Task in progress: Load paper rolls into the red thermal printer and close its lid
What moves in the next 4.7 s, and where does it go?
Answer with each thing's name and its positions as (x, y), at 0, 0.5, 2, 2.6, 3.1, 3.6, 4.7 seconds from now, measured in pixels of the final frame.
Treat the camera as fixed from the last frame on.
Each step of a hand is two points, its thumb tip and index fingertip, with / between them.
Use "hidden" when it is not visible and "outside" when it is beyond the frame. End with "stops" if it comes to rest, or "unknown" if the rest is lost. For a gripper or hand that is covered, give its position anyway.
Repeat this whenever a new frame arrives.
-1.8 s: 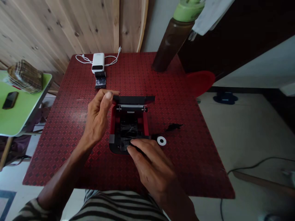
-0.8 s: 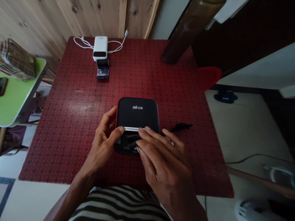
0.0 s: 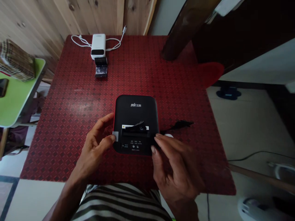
black paper roll with white ends: hidden hidden (129, 116) (131, 117) (131, 116) (220, 104) (224, 102)
right hand: (156, 145)/(151, 139) (155, 144)/(149, 137) (132, 115)/(123, 111) (134, 117)/(128, 119) (137, 117)/(128, 116) (207, 110)/(231, 96) (208, 105)/(225, 101)

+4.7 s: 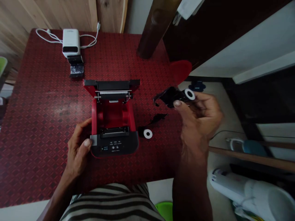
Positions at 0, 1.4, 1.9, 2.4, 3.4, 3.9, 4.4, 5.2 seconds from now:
black paper roll with white ends: (185, 96) (141, 102) stops
black paper roll with white ends: (147, 133) (147, 133) (147, 133) (145, 134) (153, 164) (140, 143) (115, 201) (113, 119)
left hand: (91, 135)/(94, 119) (84, 138)/(90, 122) (86, 137)/(90, 121) (88, 137)/(91, 121) (92, 136)/(95, 120) stops
right hand: (174, 100)/(186, 95) (141, 105)/(141, 100) (158, 109)/(158, 99) (137, 132)/(140, 127) (125, 163)/(135, 147) (124, 152)/(129, 137) (120, 195)/(105, 181) (117, 117)/(113, 119)

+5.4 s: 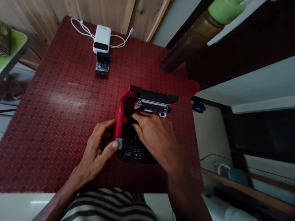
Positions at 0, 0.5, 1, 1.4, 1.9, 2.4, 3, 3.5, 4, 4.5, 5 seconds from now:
black hinged lid of the red thermal printer: (152, 101) (152, 101) (154, 99) (163, 113) (151, 121) (149, 121) (155, 100) stops
black paper roll with white ends: (131, 123) (135, 122) (137, 124) (137, 131) hidden hidden hidden hidden hidden hidden (132, 123)
left hand: (117, 138)/(117, 122) (119, 124)/(117, 112) (134, 94)/(127, 84) (136, 101)/(142, 103) (125, 132)/(118, 106) (124, 130)/(119, 106) (121, 140)/(118, 119) (124, 138)/(119, 120) (121, 138)/(118, 119) stops
right hand: (137, 122)/(130, 121) (132, 145)/(129, 136) (145, 141)/(139, 145) (153, 151)/(142, 153) (150, 152)/(143, 153) (148, 149)/(143, 150) (159, 153)/(166, 144) (160, 154)/(160, 142) (160, 155)/(159, 141) (160, 154)/(161, 141) (159, 155)/(166, 140)

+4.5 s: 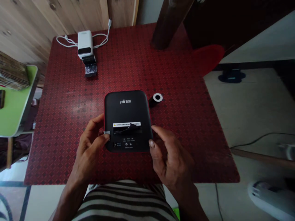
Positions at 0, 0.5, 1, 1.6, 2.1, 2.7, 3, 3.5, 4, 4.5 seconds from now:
black paper roll with white ends: (156, 99) (156, 99) (156, 99) (156, 99) (156, 99) (156, 99) (156, 99) (166, 99) (169, 124) (150, 117)
black paper roll with white ends: hidden (125, 116) (125, 116) (123, 116) (174, 135) (157, 132) stops
right hand: (151, 140)/(149, 128) (150, 142)/(153, 125) (133, 116)/(119, 114) (123, 116)/(118, 117) (171, 138)/(173, 131) (163, 143)/(165, 124) (158, 110)/(163, 95) (156, 101)/(159, 96) (144, 139)/(156, 119) (135, 130)/(137, 113)

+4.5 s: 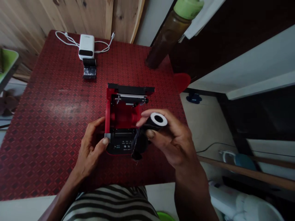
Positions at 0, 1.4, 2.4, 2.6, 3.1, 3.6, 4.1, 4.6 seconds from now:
black paper roll with white ends: (154, 122) (149, 124) (175, 105) (190, 102) (123, 119) (122, 117) (121, 120) (125, 118)
left hand: (109, 134)/(107, 119) (108, 134)/(107, 119) (108, 135)/(106, 119) (109, 135)/(106, 119) (108, 135)/(106, 119) (108, 135)/(106, 119) (108, 135)/(107, 119) (107, 103)/(106, 92)
right hand: (141, 132)/(142, 118) (139, 137)/(144, 118) (142, 122)/(147, 102) (154, 113)/(165, 94) (126, 122)/(120, 121) (121, 119)/(116, 116) (125, 125)/(117, 127) (129, 127)/(124, 133)

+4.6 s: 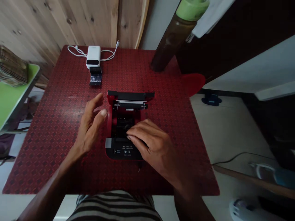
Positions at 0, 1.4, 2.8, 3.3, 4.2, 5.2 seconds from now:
black hinged lid of the red thermal printer: (130, 100) (127, 119) (128, 118) (130, 99) stops
black paper roll with white ends: (125, 123) hidden hidden (125, 126) (123, 122) (157, 123)
left hand: (107, 109)/(108, 98) (112, 128)/(110, 113) (111, 139)/(110, 123) (110, 139)/(110, 122) stops
right hand: (129, 132)/(124, 138) (133, 145)/(128, 141) (146, 148)/(155, 130) (140, 136)/(135, 126) (128, 121)/(119, 123) unknown

